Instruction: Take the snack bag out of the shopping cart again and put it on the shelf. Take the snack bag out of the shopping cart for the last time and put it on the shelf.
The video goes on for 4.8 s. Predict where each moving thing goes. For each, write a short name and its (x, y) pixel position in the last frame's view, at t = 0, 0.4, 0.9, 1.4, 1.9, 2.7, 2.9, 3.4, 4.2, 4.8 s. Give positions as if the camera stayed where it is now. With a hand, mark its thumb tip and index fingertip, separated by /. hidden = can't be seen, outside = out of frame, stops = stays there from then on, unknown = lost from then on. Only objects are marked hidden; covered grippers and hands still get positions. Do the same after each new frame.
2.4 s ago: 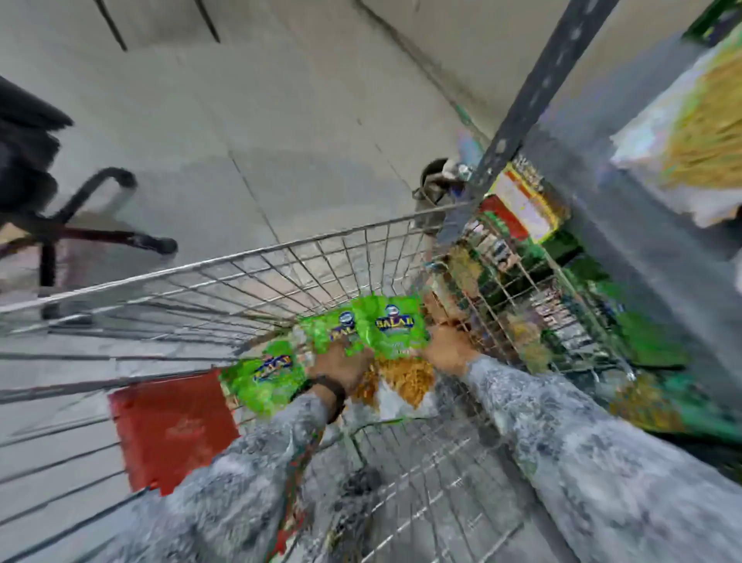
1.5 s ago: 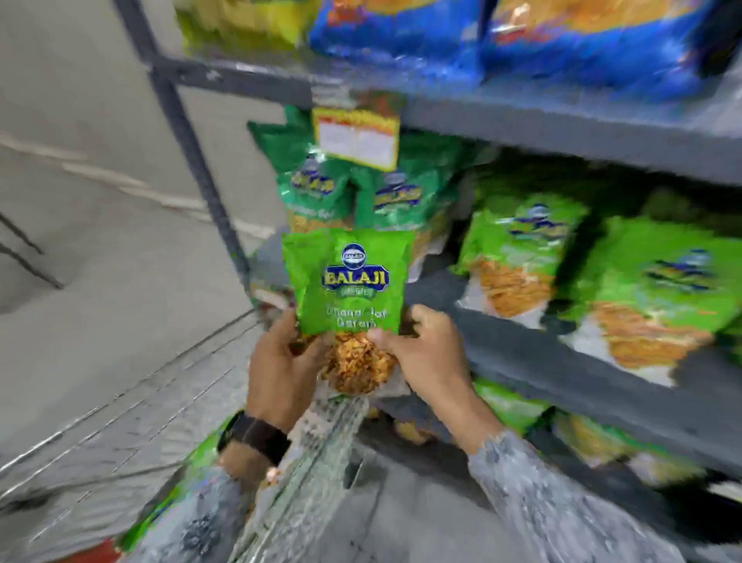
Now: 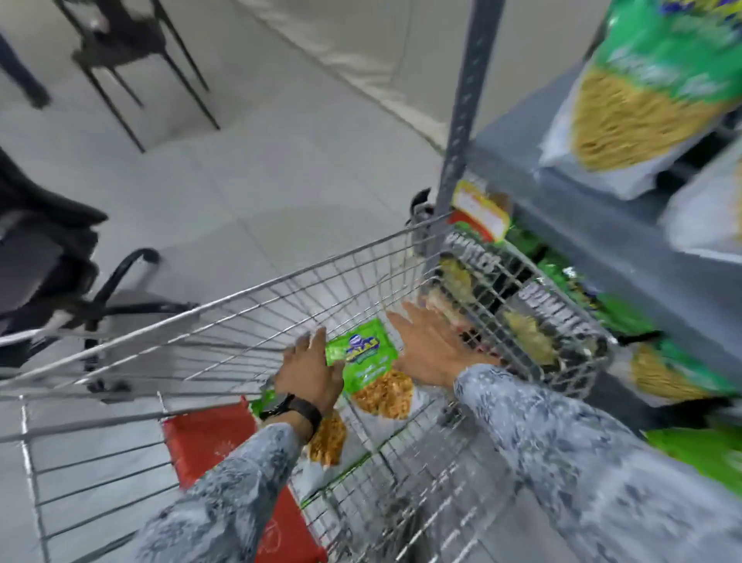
green Balaji snack bag: (373, 371) (367, 371) (466, 301) outside outside hidden hidden hidden outside outside
green Balaji snack bag: (311, 432) (311, 432) (311, 432) (311, 432) (311, 432) (311, 432) (311, 432) (310, 417) hidden hidden
left hand: (341, 362)/(320, 332) (366, 391)/(355, 395) (445, 344)/(444, 326) outside outside (303, 368)/(269, 341) (295, 404)/(272, 395) (300, 428)/(272, 411) unknown
right hand: (393, 361)/(391, 311) (389, 378)/(398, 378) (500, 327)/(518, 322) outside unknown

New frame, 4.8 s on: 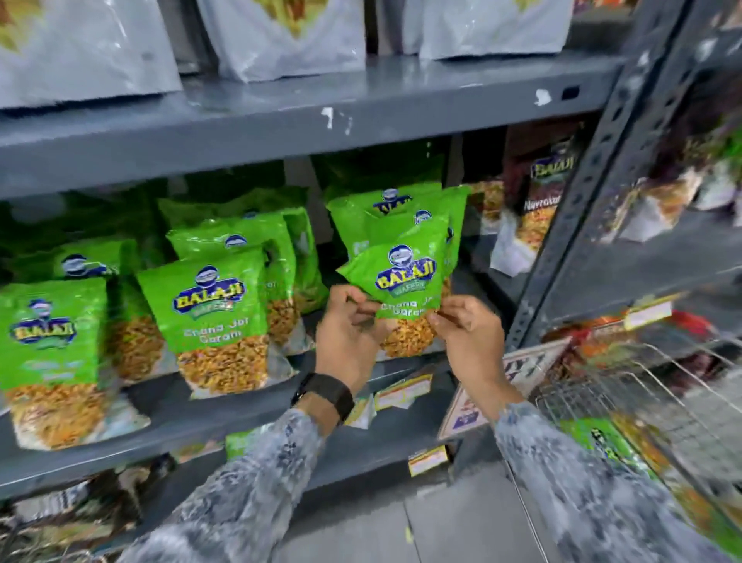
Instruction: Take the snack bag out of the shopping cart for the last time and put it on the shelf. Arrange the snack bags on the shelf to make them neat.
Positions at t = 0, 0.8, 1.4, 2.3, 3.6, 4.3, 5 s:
green Balaji snack bag: (52, 362) (52, 362) (52, 362) (52, 362) (52, 362) (53, 365) (89, 359)
green Balaji snack bag: (218, 325) (218, 325) (218, 325) (211, 321) (259, 315) stops
green Balaji snack bag: (402, 293) (402, 293) (425, 286) stops
left hand: (391, 328)/(365, 302) (368, 255)/(360, 261) (413, 352)/(379, 314) (138, 279)/(110, 274) (254, 394)/(226, 362) outside (56, 442)/(54, 404)
right hand: (432, 323)/(440, 306) (414, 355)/(425, 326) (462, 289)/(474, 255) (264, 378)/(278, 357) (290, 235)/(293, 239) (89, 451)/(107, 438) (102, 336)/(136, 309)

